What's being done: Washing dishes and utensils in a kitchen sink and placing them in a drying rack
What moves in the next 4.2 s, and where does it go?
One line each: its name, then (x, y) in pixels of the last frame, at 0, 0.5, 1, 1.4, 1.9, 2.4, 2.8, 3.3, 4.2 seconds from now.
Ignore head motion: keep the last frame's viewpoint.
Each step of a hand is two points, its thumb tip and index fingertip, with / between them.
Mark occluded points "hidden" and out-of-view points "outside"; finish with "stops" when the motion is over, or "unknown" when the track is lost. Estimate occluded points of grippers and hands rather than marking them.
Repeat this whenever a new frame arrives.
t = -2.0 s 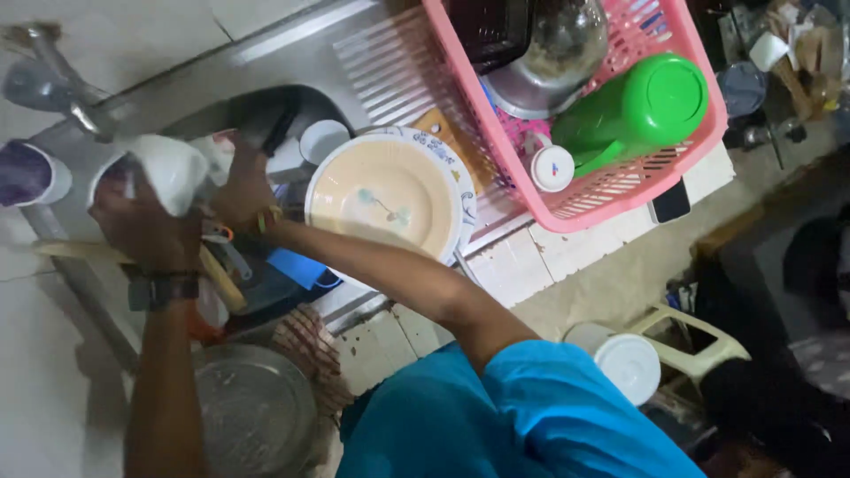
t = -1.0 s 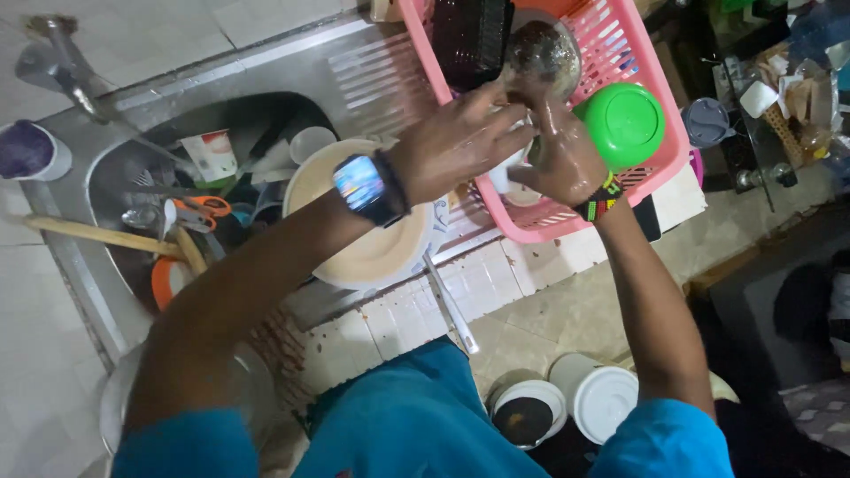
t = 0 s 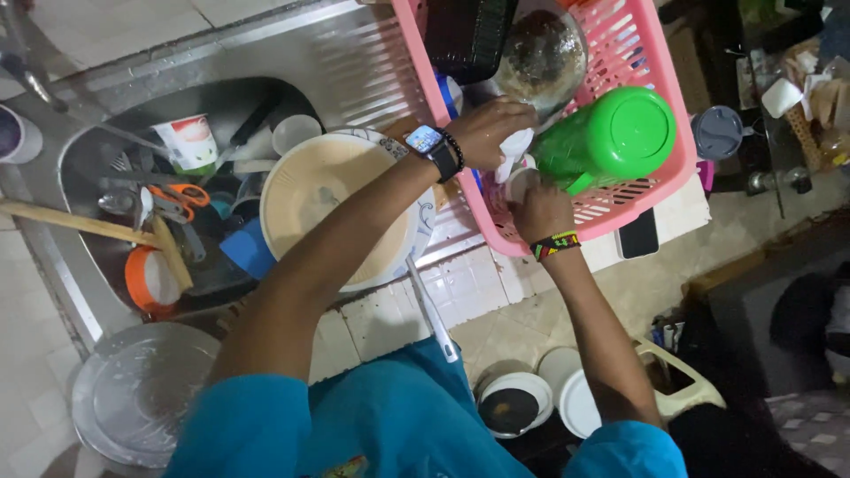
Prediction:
small white plastic cup: (514, 146) (524, 165) (514, 168) (504, 170) stops
white cup with logo on its base: (521, 186) (524, 191) hidden hidden hidden (508, 215) stops
white yogurt tub with red label: (187, 143) (187, 143) (187, 143) (187, 143) (187, 143) (187, 143) (205, 144) (152, 151) (182, 146)
left hand: (505, 153)/(537, 124) (519, 174)/(527, 156) (551, 167)/(563, 121) (498, 146)/(502, 129) (427, 151)/(452, 130) (255, 233)/(248, 216) (219, 150)/(204, 155) (190, 170)/(95, 144) (166, 158)/(135, 140)
right hand: (510, 200)/(531, 200) (514, 202)/(542, 163) (517, 183)/(552, 136) (494, 166)/(542, 139) (500, 170)/(530, 144) (365, 235)/(385, 199) (320, 240)/(322, 208) (269, 202)/(265, 171) (186, 169)/(181, 159)

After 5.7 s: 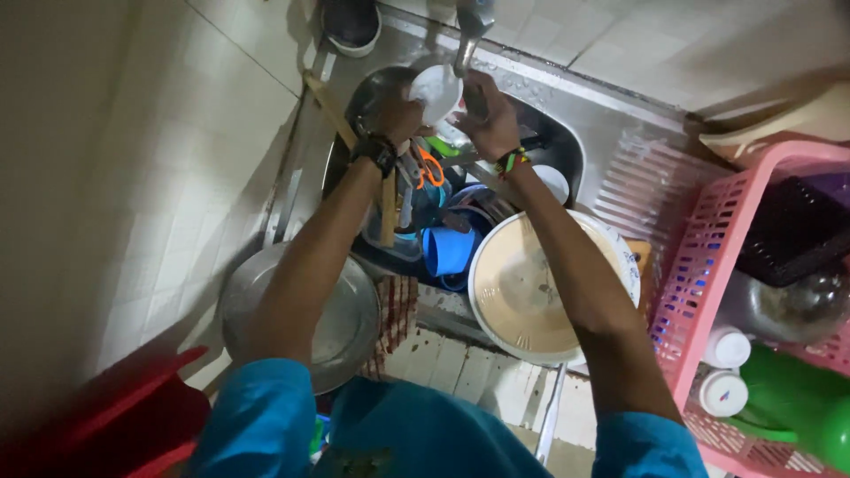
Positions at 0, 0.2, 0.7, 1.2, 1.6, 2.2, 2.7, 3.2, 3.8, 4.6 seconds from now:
white yogurt tub with red label: (437, 96) (442, 102) (434, 109) (431, 92) (430, 95) (446, 101) (458, 94) (420, 88) (435, 110) (666, 229)
left hand: (421, 107)/(426, 87) (443, 131)/(444, 128) (454, 140)/(412, 68) (435, 106)/(441, 81) (408, 83)/(436, 72) (426, 112)/(428, 98) (453, 127)/(441, 68) (392, 82)/(413, 74) (413, 75)/(451, 83) (445, 148)/(468, 138)
right hand: (447, 118)/(460, 78) (437, 122)/(451, 73) (412, 106)/(457, 105) (412, 88)/(431, 53) (430, 108)/(434, 60) (465, 133)/(464, 74) (487, 116)/(491, 83) (428, 94)/(452, 56) (450, 132)/(460, 97) (631, 252)/(708, 222)

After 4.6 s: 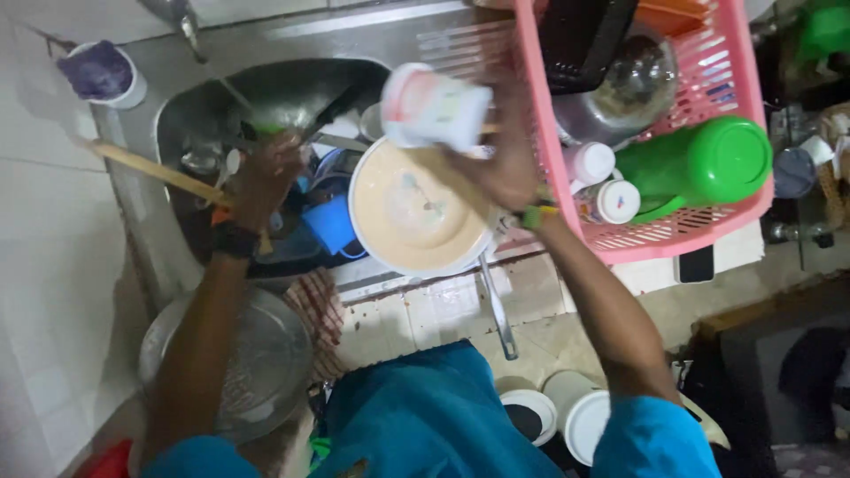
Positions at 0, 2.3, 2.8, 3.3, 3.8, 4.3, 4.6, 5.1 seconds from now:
white yogurt tub with red label: (436, 110) (584, 195) stops
black-handled knife: (253, 107) (253, 107) (300, 121) (312, 85) (232, 88) (228, 67) (225, 64) (195, 76)
right hand: (441, 146)/(477, 84) (437, 190)/(438, 180) (340, 112)/(340, 104) (363, 82)/(352, 72) (300, 92)/(265, 64) (280, 76)/(269, 49) (298, 75)/(283, 53) (265, 88)/(242, 61)

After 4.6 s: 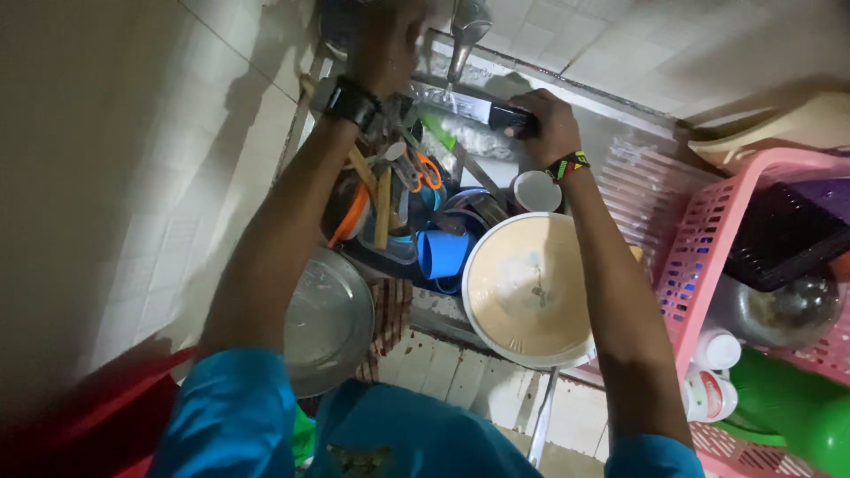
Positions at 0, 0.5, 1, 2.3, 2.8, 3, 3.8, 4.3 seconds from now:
black-handled knife: (483, 112) (456, 106) (459, 107) (515, 128) (423, 94) (421, 95) (366, 92) (372, 89)
left hand: (415, 33)/(431, 34) (479, 29)/(471, 6) (443, 75)/(441, 82) (376, 74)/(376, 76) (423, 91)/(432, 92) (427, 85)/(431, 95) (387, 99)/(383, 92) (414, 71)/(405, 67)
right hand: (507, 129)/(506, 104) (473, 123)/(471, 93) (483, 123)/(477, 92) (534, 146)/(537, 125) (440, 99)/(451, 93) (441, 102)/(446, 97) (454, 80)/(457, 64) (465, 86)/(467, 67)

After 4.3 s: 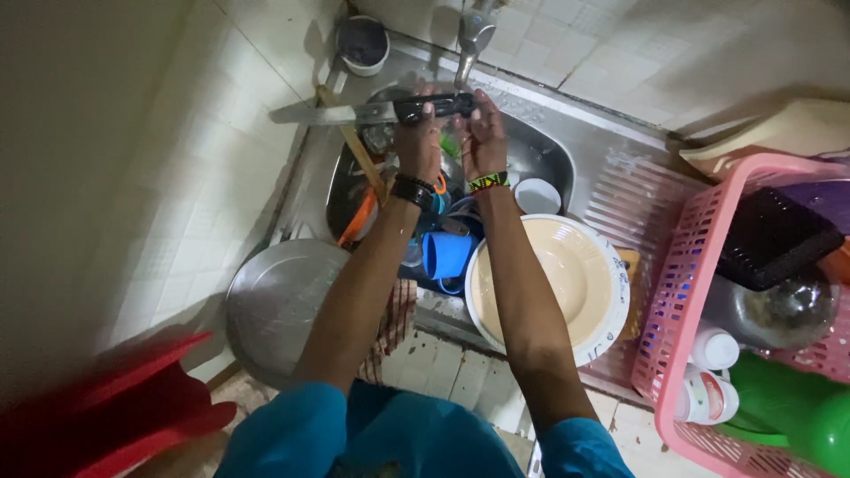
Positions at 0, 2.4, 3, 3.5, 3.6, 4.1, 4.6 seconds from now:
black-handled knife: (388, 112) (829, 390) (709, 337) (705, 313) stops
green-handled knife: (453, 150) (453, 150) (453, 150) (453, 150) (453, 150) (460, 145) (468, 113)
left hand: (427, 95)/(419, 92) (466, 234)/(470, 225) (458, 250)/(462, 238) (441, 197)/(453, 184) (447, 178)/(460, 166) (443, 152)/(459, 141) (453, 130)/(456, 128)
right hand: (475, 110)/(477, 93) outside (711, 357)/(726, 349) (711, 345)/(726, 339) (716, 368)/(739, 359) (638, 388)/(647, 379) (480, 167)/(482, 175)

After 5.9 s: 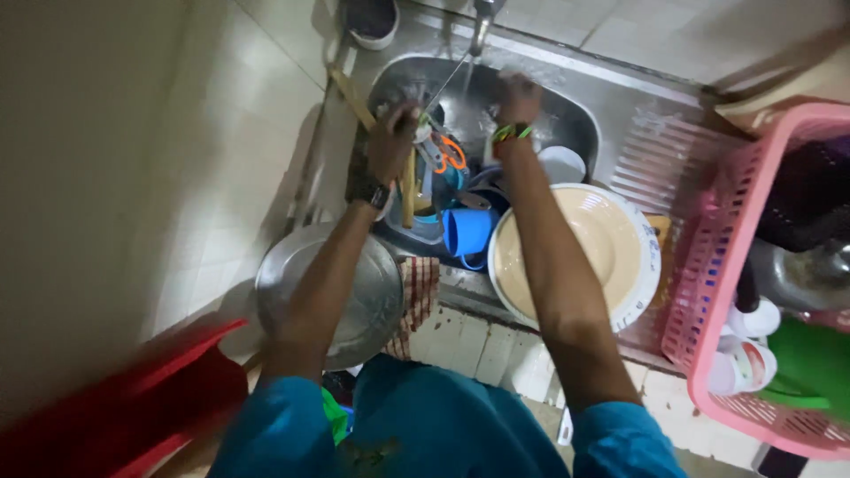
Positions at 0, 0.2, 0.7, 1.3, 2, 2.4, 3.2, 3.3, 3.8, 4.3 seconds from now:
green-handled knife: (444, 88) (483, 79) (496, 26) (504, 42) (471, 49) (539, 43) (468, 68) (450, 75) (686, 165) outside
left hand: (418, 115)/(421, 105) (465, 102)/(452, 69) (481, 52)/(482, 48) (488, 63)/(487, 49) (472, 49)/(474, 66) (462, 75)/(463, 50) (426, 125)/(412, 120) (429, 134)/(418, 135) (463, 139)/(459, 126) (455, 176)/(468, 151)
right hand: (497, 82)/(511, 72) (463, 106)/(465, 107) (483, 61)/(486, 58) (471, 78)/(471, 84) (489, 61)/(506, 33) (481, 58)/(495, 33) (447, 106)/(449, 99) (437, 118)/(439, 109) (698, 229)/(687, 217) outside

